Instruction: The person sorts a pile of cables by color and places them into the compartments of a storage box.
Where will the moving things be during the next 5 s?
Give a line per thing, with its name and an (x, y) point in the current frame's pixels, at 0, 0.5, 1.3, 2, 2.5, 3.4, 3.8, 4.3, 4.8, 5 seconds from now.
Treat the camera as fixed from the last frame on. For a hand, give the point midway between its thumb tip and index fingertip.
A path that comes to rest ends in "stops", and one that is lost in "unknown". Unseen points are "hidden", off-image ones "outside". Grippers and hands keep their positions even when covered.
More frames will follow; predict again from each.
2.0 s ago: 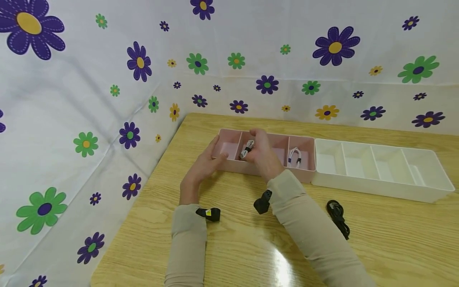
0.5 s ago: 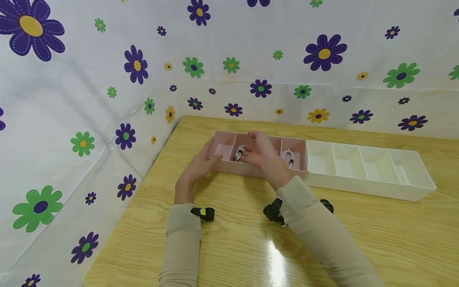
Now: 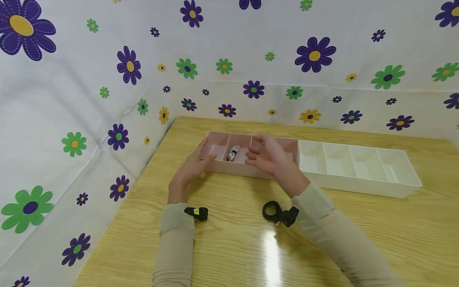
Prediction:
right hand: (247, 138) (263, 142) (278, 145) (295, 154) (298, 160) (302, 168) (307, 174) (309, 188) (310, 199) (308, 202)

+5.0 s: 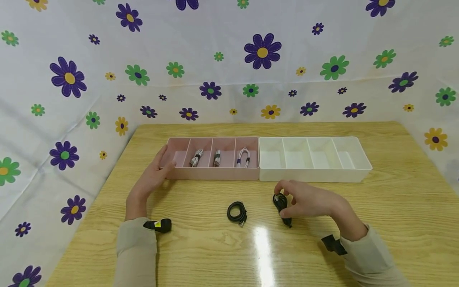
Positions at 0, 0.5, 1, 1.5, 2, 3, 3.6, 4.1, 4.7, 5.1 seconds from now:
black oblong bundled cable: (283, 210) (282, 209) (282, 208) (282, 208) (283, 209) (285, 206) (283, 204) (282, 200) (281, 194) (281, 191)
right hand: (267, 200) (266, 199) (266, 204) (265, 210) (266, 209) (268, 203) (267, 200) (268, 195) (267, 189) (266, 186)

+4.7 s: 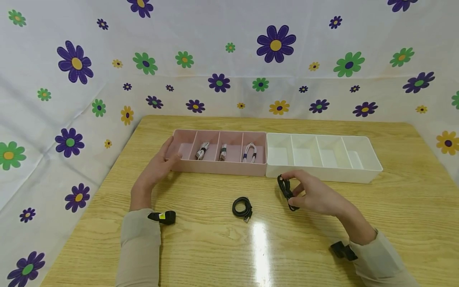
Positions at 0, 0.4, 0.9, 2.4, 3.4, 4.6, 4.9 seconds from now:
black oblong bundled cable: (288, 192) (288, 189) (289, 182) (293, 161) (286, 146) (280, 147) (272, 149)
right hand: (274, 187) (274, 183) (277, 173) (286, 158) (279, 141) (278, 135) (271, 135)

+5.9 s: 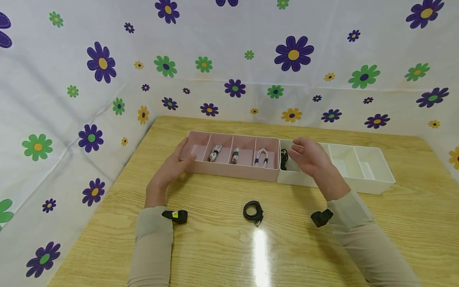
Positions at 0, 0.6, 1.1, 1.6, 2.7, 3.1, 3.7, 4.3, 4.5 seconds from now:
right hand: (287, 141) (289, 140) (291, 140) (291, 142) (292, 152) (291, 155) (283, 159) (264, 174) (259, 179)

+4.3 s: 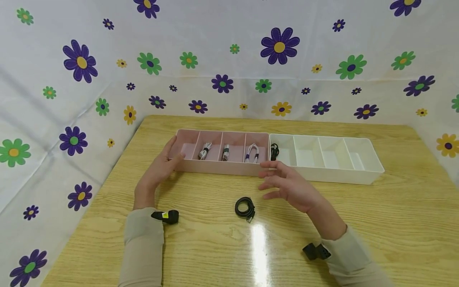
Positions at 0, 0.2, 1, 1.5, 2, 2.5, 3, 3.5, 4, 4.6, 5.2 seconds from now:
black round coiled cable: (245, 208) (245, 208) (245, 208) (245, 208) (243, 210) (243, 210) (245, 212) (248, 214) (256, 212) (266, 208) (269, 208)
right hand: (253, 170) (248, 175) (234, 189) (230, 200) (229, 209) (229, 207) (234, 210) (237, 214) (243, 215) (253, 203) (254, 203)

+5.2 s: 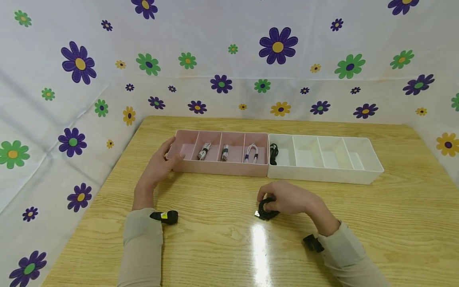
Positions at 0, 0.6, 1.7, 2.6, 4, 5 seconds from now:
black round coiled cable: (268, 208) (270, 207) (276, 190) (281, 183) (298, 162) (307, 151)
right hand: (253, 203) (253, 202) (263, 183) (269, 175) (286, 158) (296, 145)

